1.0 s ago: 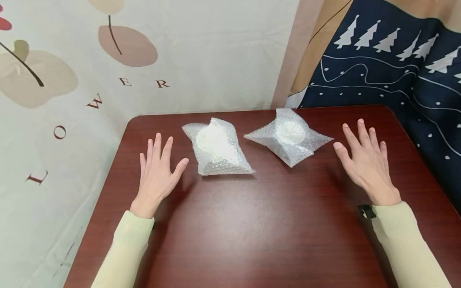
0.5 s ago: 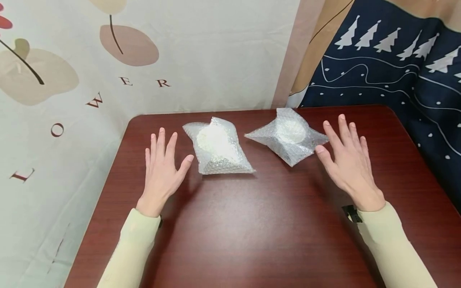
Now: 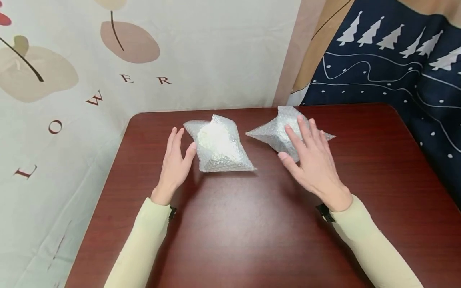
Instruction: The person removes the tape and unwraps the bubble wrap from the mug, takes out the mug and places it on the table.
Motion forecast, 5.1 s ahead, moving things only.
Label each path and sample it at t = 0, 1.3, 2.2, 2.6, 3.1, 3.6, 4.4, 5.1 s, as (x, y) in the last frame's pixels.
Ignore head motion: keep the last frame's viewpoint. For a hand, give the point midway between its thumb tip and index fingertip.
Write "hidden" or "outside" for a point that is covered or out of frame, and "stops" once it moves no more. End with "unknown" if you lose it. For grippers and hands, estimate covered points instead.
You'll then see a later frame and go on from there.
clear bubble wrap sheet: (219, 146) (218, 146) (227, 155) (229, 158) (230, 158) (228, 158) (226, 161) (225, 161)
left hand: (182, 136) (183, 125) (188, 149) (191, 149) (193, 164) (191, 166) (207, 152) (209, 155)
right hand: (278, 140) (229, 146) (243, 148) (247, 154) (248, 147) (245, 145) (231, 167) (227, 164)

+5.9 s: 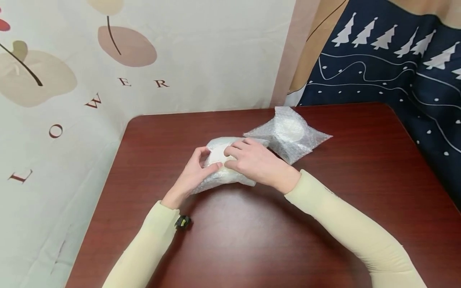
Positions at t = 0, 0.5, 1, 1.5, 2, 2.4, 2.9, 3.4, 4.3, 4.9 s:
clear bubble wrap sheet: (223, 162) (221, 162) (221, 162) (220, 162) (220, 162) (221, 162) (224, 162) (229, 158) (232, 152) (231, 151)
right hand: (226, 164) (222, 163) (224, 164) (221, 166) (220, 171) (221, 171) (224, 162) (228, 133) (238, 102) (243, 134)

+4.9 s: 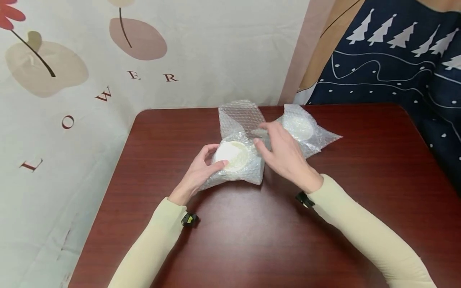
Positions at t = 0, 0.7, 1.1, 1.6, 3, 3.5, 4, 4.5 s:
clear bubble wrap sheet: (238, 148) (230, 152) (225, 152) (225, 153) (226, 157) (227, 165) (228, 177) (227, 179)
pale yellow mug: (232, 158) (226, 161) stops
left hand: (217, 154) (210, 159) (207, 156) (200, 151) (206, 154) stops
right hand: (251, 132) (240, 154) (234, 155) (235, 158) (247, 182) (251, 205) (255, 221) (250, 222)

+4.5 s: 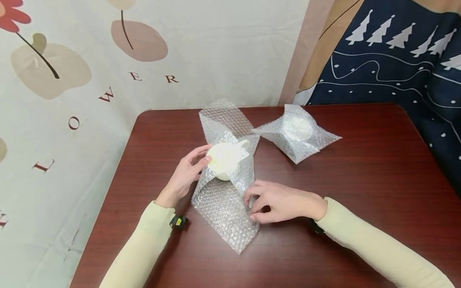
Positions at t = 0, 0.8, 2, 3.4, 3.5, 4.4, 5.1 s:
left hand: (204, 152) (205, 151) (208, 154) (158, 152) (155, 153) (155, 166) (161, 147)
right hand: (247, 219) (243, 151) stops

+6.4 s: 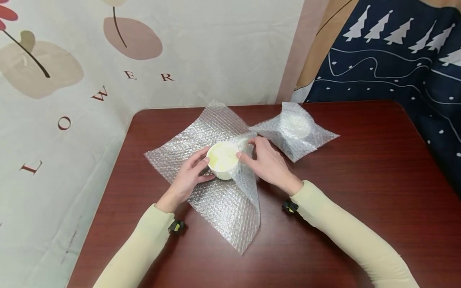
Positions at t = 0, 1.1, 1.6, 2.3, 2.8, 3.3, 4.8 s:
right hand: (237, 148) (266, 150) (280, 154) (284, 163) (286, 167) (286, 174) (273, 197)

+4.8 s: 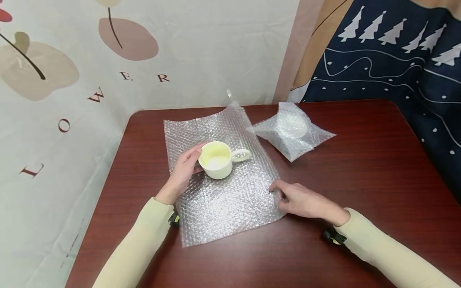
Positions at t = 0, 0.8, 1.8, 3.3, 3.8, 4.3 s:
pale yellow mug: (216, 159) (216, 160) (216, 160) (216, 158) (227, 156) (252, 155)
left hand: (197, 146) (197, 147) (198, 147) (194, 177) stops
right hand: (271, 197) (228, 155) (226, 159) (226, 157) (239, 156) (266, 158)

